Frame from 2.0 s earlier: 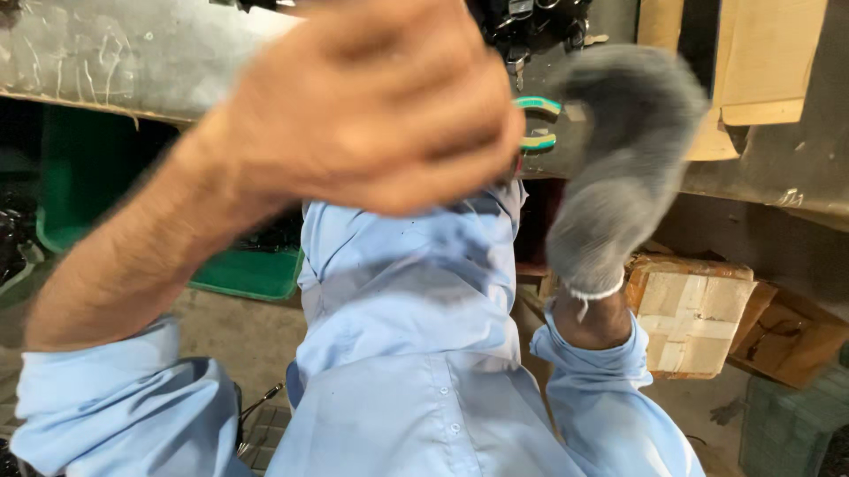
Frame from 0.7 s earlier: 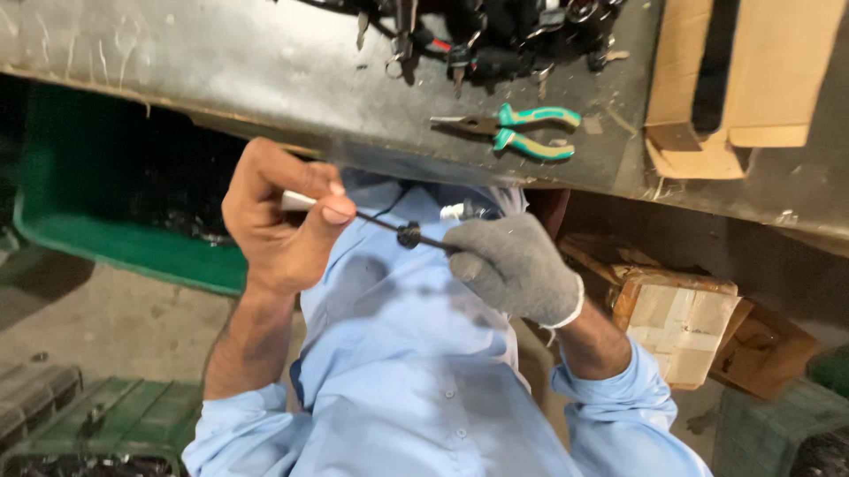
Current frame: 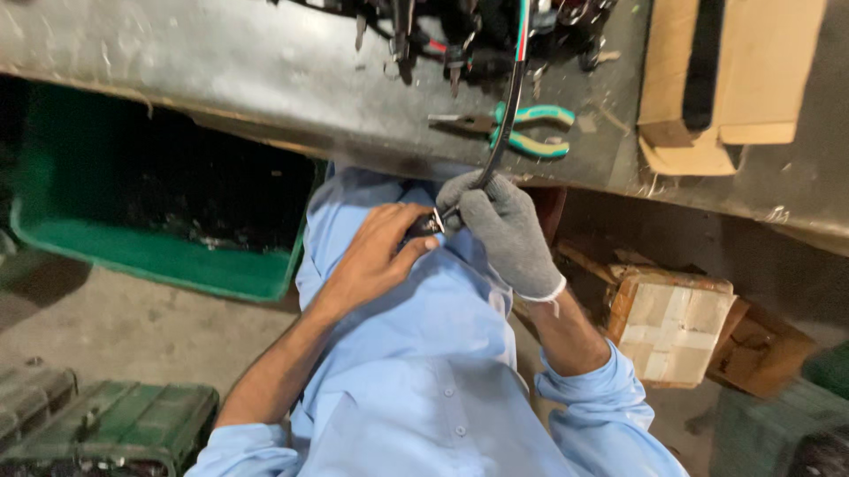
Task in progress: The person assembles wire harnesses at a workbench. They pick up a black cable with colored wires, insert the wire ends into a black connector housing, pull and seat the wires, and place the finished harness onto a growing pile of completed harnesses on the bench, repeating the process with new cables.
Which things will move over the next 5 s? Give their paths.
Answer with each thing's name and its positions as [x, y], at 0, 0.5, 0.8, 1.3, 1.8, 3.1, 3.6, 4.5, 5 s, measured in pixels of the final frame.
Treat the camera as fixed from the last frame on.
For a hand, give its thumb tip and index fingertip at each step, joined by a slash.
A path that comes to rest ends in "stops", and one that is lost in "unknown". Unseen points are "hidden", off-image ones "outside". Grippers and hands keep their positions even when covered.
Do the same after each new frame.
green-handled needle-nose pliers: [509, 127] [509, 127] [509, 127] [509, 127] [509, 127] [464, 225] [458, 236] [462, 224] [453, 219]
ignition switch wire harness: [495, 156] [526, 216] [533, 190] [513, 180] [511, 166] [491, 168] [500, 155] [495, 177] [506, 181]
left hand: [434, 243]/[430, 207] [422, 224]/[420, 210] [427, 231]/[429, 212] [439, 241]/[439, 216] [435, 216]/[439, 195] [432, 232]/[414, 202] [426, 218]/[415, 188] [430, 227]/[420, 199] [419, 215]/[419, 197]
right hand: [464, 201]/[451, 198] [443, 226]/[444, 207] [440, 231]/[448, 211] [448, 234]/[458, 212] [464, 216]/[474, 192] [447, 237]/[451, 211] [436, 240]/[456, 226] [438, 233]/[449, 215] [435, 228]/[438, 212]

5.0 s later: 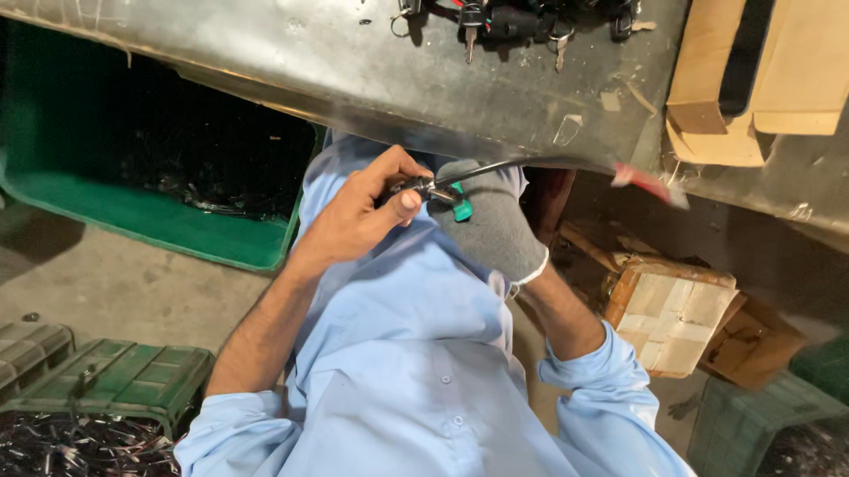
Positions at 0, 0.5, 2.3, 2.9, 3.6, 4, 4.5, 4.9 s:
green-handled needle-nose pliers: [455, 200] [461, 201] [520, 94] stops
ignition switch wire harness: [517, 162] [514, 122] hidden hidden hidden hidden hidden hidden
ignition switch wire harness: hidden hidden hidden [617, 119] [431, 187] [382, 167] [551, 170] [557, 191]
left hand: [424, 194]/[423, 175] [451, 189]/[428, 158] [542, 40]/[584, 18] [459, 185]/[461, 162] [372, 143]/[349, 142] [206, 120]/[193, 78] [431, 219]/[425, 196] [432, 225]/[442, 204]
right hand: [437, 209]/[441, 192] [440, 212]/[441, 179] [617, 130]/[677, 51] [621, 132]/[566, 160] [461, 216]/[458, 195] [447, 200]/[448, 176] [457, 200]/[449, 185] [436, 241]/[449, 212]

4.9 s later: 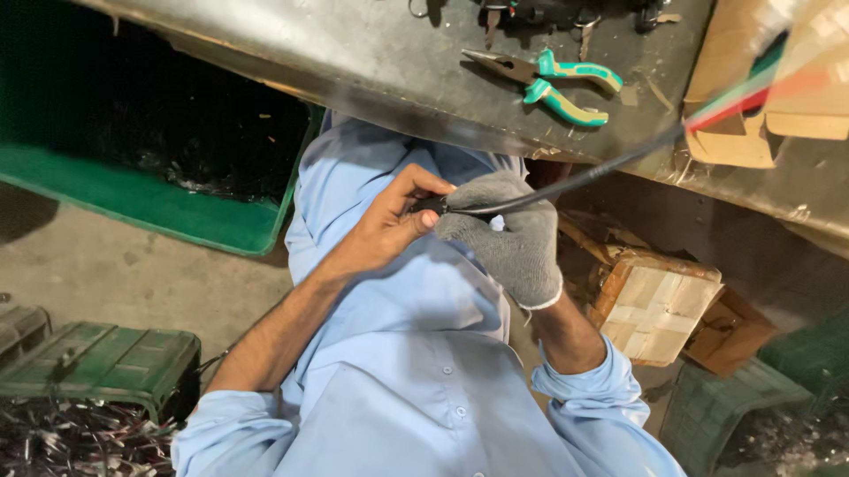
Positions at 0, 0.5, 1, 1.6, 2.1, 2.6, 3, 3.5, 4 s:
green-handled needle-nose pliers: [540, 80] [540, 80] [529, 135] [455, 193] [458, 206] [456, 207] [453, 197] [459, 198] [452, 196]
ignition switch wire harness: [570, 184] [548, 145] [513, 116] [529, 151] [514, 125] [513, 121] [525, 136] [543, 156] [510, 109]
left hand: [438, 215]/[448, 193] [449, 205]/[455, 186] [432, 191]/[417, 140] [432, 212]/[423, 187] [436, 198]/[417, 164] [440, 194]/[417, 156] [433, 176]/[425, 144] [435, 185]/[434, 170] [417, 180]/[395, 149]
right hand: [443, 232]/[459, 201] [457, 200]/[463, 184] [498, 138]/[546, 105] [451, 197]/[451, 180] [439, 217]/[456, 196] [437, 215]/[456, 202] [437, 207]/[460, 195] [438, 197]/[448, 176] [431, 205]/[446, 170]

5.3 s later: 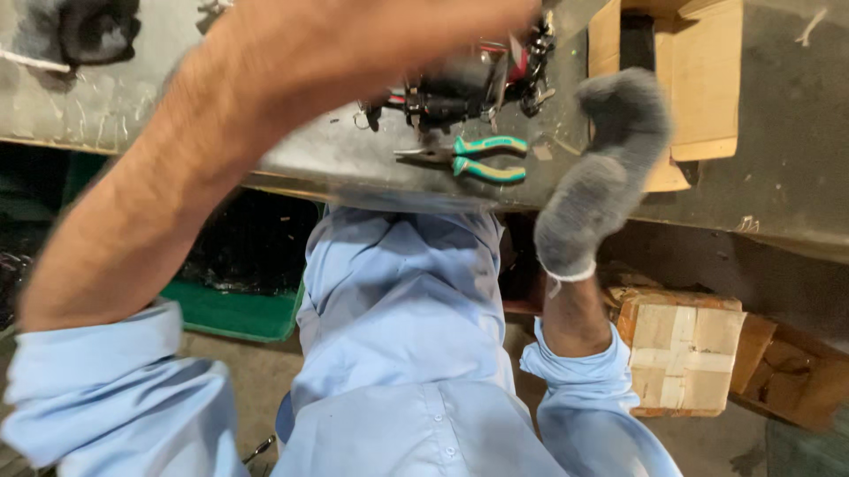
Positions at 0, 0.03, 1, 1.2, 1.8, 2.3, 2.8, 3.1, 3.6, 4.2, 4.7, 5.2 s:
green-handled needle-nose pliers: [462, 156] [462, 156] [462, 156] [462, 156] [462, 156] [462, 156] [462, 156] [462, 156] [462, 156] [470, 230] [431, 244] [432, 259]
ignition switch wire harness: hidden hidden [453, 247] [412, 239] [346, 230] [524, 205] [526, 228] [513, 211] [501, 200] [456, 165] [473, 187] [461, 177]
left hand: [430, 60]/[464, 54] [430, 60]/[464, 54] [431, 271]/[437, 228] [390, 247]/[378, 226] [265, 202]/[244, 180] [420, 266]/[422, 250] [416, 263]/[416, 242] [423, 263]/[434, 245] [436, 261]/[439, 242] [408, 239]/[391, 202] [412, 268]/[405, 246] [410, 256]/[391, 231]
right hand: [567, 141]/[593, 79] [588, 148]/[623, 77] [471, 220]/[459, 209] [451, 252]/[444, 240] [432, 247]/[418, 230] [452, 234]/[442, 228] [428, 256]/[428, 236] [432, 270]/[440, 249] [444, 256]/[450, 241] [458, 218]/[475, 200] [426, 257]/[429, 243] [420, 273]/[436, 256]

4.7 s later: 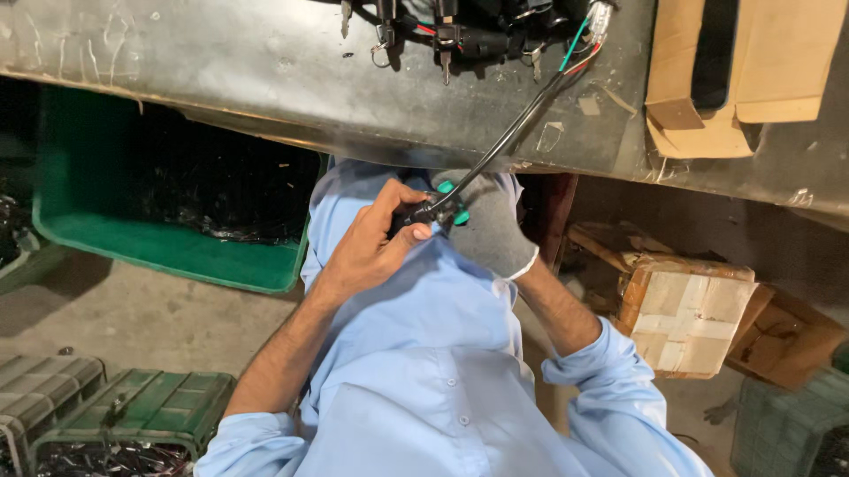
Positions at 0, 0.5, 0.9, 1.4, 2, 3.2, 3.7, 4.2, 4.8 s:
green-handled needle-nose pliers: [451, 203] [451, 219] [451, 220] [440, 207] [452, 215] [487, 102] [499, 104] stops
ignition switch wire harness: [504, 139] [490, 127] [494, 127] [491, 134] [498, 142] outside hidden hidden hidden
ignition switch wire harness: hidden hidden hidden hidden hidden hidden hidden [594, 73] [507, 155]
left hand: [430, 228]/[421, 204] [427, 215]/[407, 185] [429, 209]/[406, 173] [423, 199]/[404, 162] [425, 206]/[406, 176] outside unknown
right hand: [443, 215]/[447, 201] [436, 232]/[454, 215] [432, 229]/[454, 216] [423, 215]/[440, 201] [433, 228]/[444, 200] [458, 119]/[493, 70] [539, 87]/[629, 20] [582, 102]/[527, 132] [482, 187]/[471, 177]

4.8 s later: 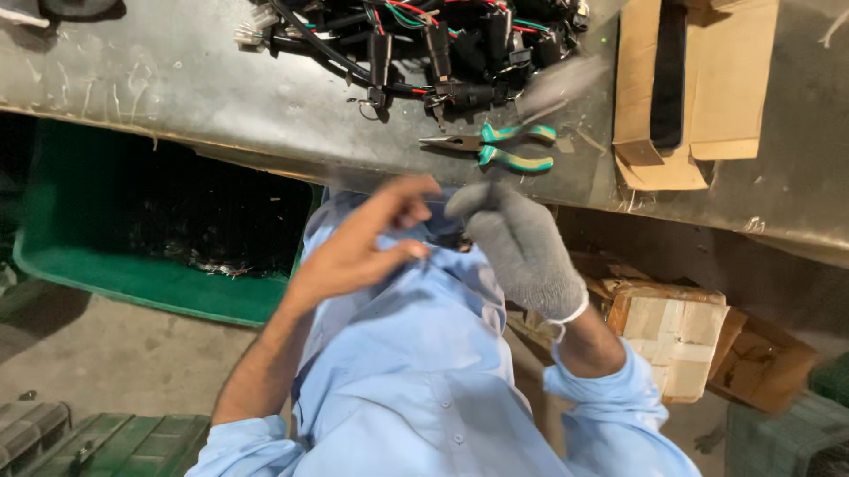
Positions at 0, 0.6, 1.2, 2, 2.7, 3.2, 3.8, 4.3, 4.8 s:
green-handled needle-nose pliers: [487, 144] [487, 144] [487, 144] [487, 144] [487, 144] [487, 144] [492, 178] [479, 237] [444, 258]
ignition switch wire harness: [496, 189] [423, 243] [423, 235] [521, 222] [502, 184] [504, 191] [483, 141] [501, 193] [494, 192]
left hand: [420, 249]/[416, 202] [388, 218]/[362, 210] [298, 212]/[262, 136] [425, 236]/[422, 222] [427, 248]/[430, 231] [430, 245]/[432, 223] [411, 191]/[407, 166] [416, 262]/[416, 232] [428, 263]/[415, 228]
right hand: [475, 218]/[464, 210] [435, 268]/[437, 247] [444, 229]/[437, 222] [433, 236]/[434, 210] [439, 240]/[442, 226] [438, 235]/[443, 226] [460, 195]/[499, 160] [446, 220]/[444, 220] [428, 256]/[430, 240]

